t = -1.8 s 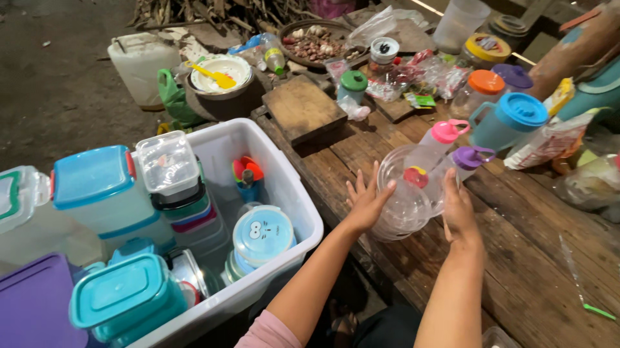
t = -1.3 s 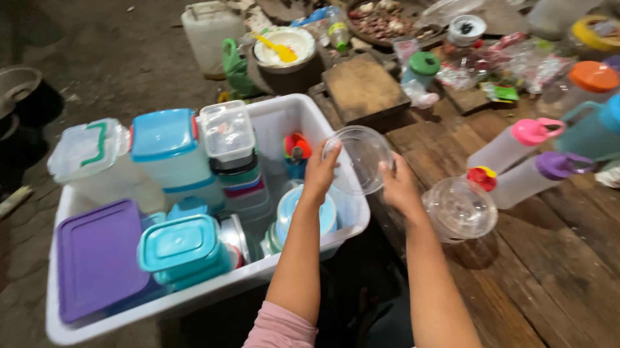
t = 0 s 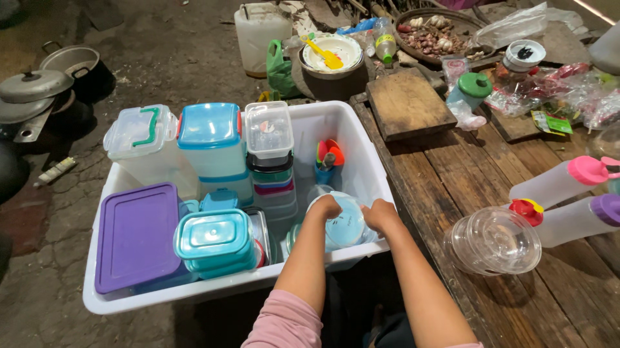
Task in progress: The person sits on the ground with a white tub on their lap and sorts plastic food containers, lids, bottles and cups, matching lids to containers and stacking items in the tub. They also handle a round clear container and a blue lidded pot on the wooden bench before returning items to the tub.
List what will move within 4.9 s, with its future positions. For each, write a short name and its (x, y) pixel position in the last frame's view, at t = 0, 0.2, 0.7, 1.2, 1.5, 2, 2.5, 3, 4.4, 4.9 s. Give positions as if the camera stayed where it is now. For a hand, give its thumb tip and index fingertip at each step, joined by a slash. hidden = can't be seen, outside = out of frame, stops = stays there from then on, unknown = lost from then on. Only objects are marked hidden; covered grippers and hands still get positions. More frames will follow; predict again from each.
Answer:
clear round ribbed jar: (494, 242) (494, 242) (494, 242) (495, 241) (501, 235) (411, 183) (364, 203) (365, 209) (369, 204) (369, 204)
left hand: (342, 210)/(334, 208) (349, 202)/(336, 199) (438, 203)/(429, 187) (484, 230)/(465, 225) (486, 225)/(477, 220) (392, 167)/(377, 159) (353, 174)/(341, 191) (357, 177)/(337, 198) (486, 225)/(477, 191) (474, 214)/(470, 186)
right hand: (360, 205)/(374, 218) (373, 190)/(384, 192) (537, 206)/(557, 210) (520, 231)/(507, 257) (518, 227)/(521, 237) (431, 185)/(422, 189) (377, 194)/(379, 211) (377, 201)/(384, 218) (562, 207)/outside (557, 201)/(617, 207)

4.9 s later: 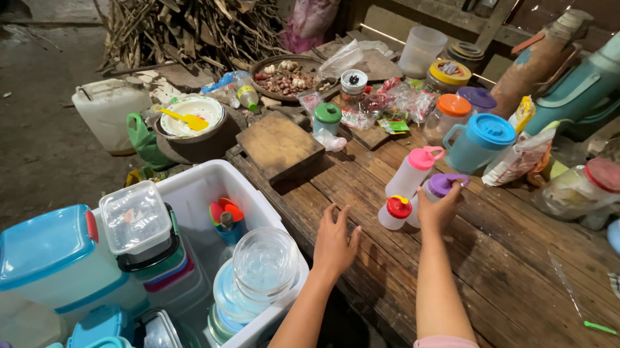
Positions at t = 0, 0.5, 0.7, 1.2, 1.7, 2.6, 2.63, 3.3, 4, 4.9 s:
bottle with purple cap: (432, 194) (423, 181) (366, 199) (345, 200) (314, 187) (201, 210) (203, 212) (208, 228) (213, 232) (203, 235)
left hand: (359, 229)/(347, 206) (375, 230)/(359, 200) (371, 234)/(343, 192) (362, 224)/(327, 190) (341, 211)/(301, 183) (225, 217)/(194, 204) (225, 218)/(195, 206) (225, 232)/(200, 224) (222, 236)/(203, 229) (244, 171)/(228, 160)
right hand: (417, 189)/(452, 179) (407, 182)/(447, 165) (356, 209)/(388, 179) (409, 166)/(429, 151) (421, 176)/(454, 178) (359, 187)/(396, 176) (358, 188)/(397, 176) (338, 196)/(369, 178) (346, 191)/(370, 178) (409, 175)/(441, 166)

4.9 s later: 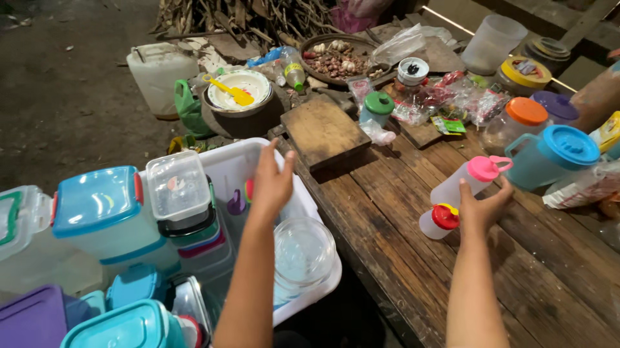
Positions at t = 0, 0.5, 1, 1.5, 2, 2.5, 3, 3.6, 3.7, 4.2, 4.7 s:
bottle with pink cap: (465, 181) (466, 180) (439, 140) (295, 167) (234, 189) (252, 193) (250, 216) (249, 222) (250, 223) (252, 231) (251, 230)
left hand: (291, 154)/(275, 140) (335, 182)/(321, 165) (344, 187)/(323, 163) (306, 181)/(282, 149) (254, 201)/(220, 175) (263, 207)/(243, 180) (259, 230)/(241, 207) (253, 232)/(242, 222) (250, 228)/(242, 217) (258, 238)/(247, 227) (251, 232)/(245, 224)
right hand: (462, 182)/(502, 178) (460, 172)/(508, 161) (441, 144)/(456, 146) (291, 188)/(316, 143) (326, 184)/(346, 152) (340, 222)/(356, 195) (345, 225)/(361, 199) (349, 223)/(363, 199) (350, 222)/(363, 199) (360, 219)/(374, 200) (379, 216)/(392, 204)

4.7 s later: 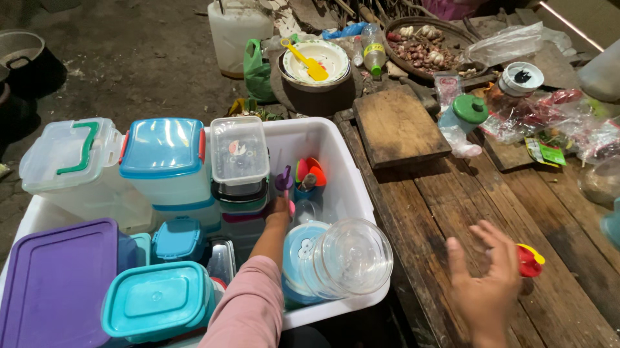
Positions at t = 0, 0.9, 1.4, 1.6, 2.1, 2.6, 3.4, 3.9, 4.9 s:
bottle with pink cap: (290, 209) (278, 213) stops
small squeeze bottle with red cap: (524, 262) (503, 257) (438, 222) (405, 208) (314, 179) (310, 207) hidden hidden hidden
left hand: (289, 210)/(284, 200) (332, 162)/(321, 148) (426, 245)/(449, 188) (400, 232)/(417, 177) (320, 192)/(313, 165) (306, 216)/(314, 202) (310, 193)/(306, 187) (419, 198)/(408, 172) outside/(532, 342)
right hand: (454, 244)/(475, 235) (496, 253)/(531, 253) (418, 233)/(459, 220) (402, 234)/(446, 209) (431, 230)/(468, 209) (421, 231)/(447, 213) (409, 241)/(425, 226) (472, 260)/(489, 251) outside

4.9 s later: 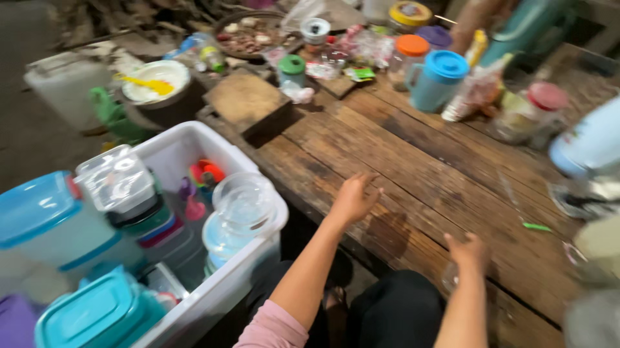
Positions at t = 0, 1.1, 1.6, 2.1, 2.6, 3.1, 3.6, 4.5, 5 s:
clear round ribbed jar: (245, 203) (254, 193) (169, 194) (193, 227) (209, 250) (221, 266) (212, 268) (188, 275) (188, 275)
rectangular container with teal lid: (89, 313) (89, 313) (89, 313) (89, 313) (89, 313) (89, 313) (89, 313) (89, 313) (113, 289)
left hand: (381, 190)/(376, 174) (250, 197)/(231, 194) (178, 198)/(146, 190) (211, 237)/(187, 231) (214, 254)/(196, 257) (219, 258)/(195, 260) (218, 262)/(199, 261) (131, 236)/(100, 234) (62, 301)/(62, 302)
right hand: (444, 236)/(467, 235) (267, 192)/(274, 174) (230, 195)/(232, 167) (226, 195)/(229, 169) (226, 195)/(229, 175) (235, 184)/(239, 166) (240, 184)/(244, 166) (230, 194)/(231, 172) (188, 234)/(183, 218)

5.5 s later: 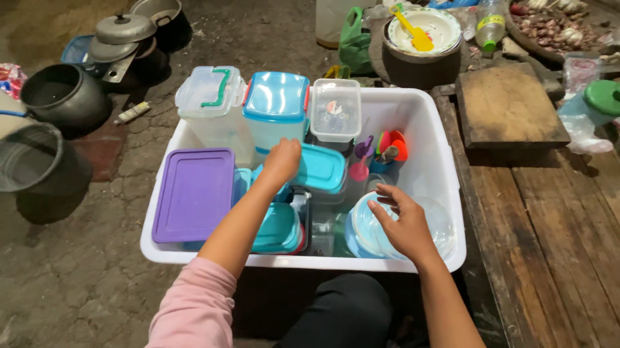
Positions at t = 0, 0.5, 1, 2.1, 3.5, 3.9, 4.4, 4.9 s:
shallow clear round container: (426, 228) (426, 228) (426, 228) (407, 228) stops
rectangular container with teal lid: (316, 168) (317, 198) (312, 201) (306, 202) (303, 197) (303, 197) (305, 197) (317, 186)
clear rectangular lidded container: (335, 109) (335, 109) (335, 109) (335, 109) (337, 108) (401, 138) (426, 157) (410, 157)
left hand: (291, 153)/(293, 149) (327, 178)/(330, 175) (320, 180)/(319, 182) (318, 193)/(313, 179) (324, 124)/(330, 137) (365, 157)/(367, 170) (309, 180)/(306, 178) (305, 164)/(311, 162)
right hand: (370, 204)/(377, 186) (371, 205)/(379, 187) (375, 204)/(384, 186) (386, 210)/(398, 192) (382, 210)/(393, 191) (404, 185)/(435, 169) (420, 184)/(440, 174) (413, 186)/(430, 169)

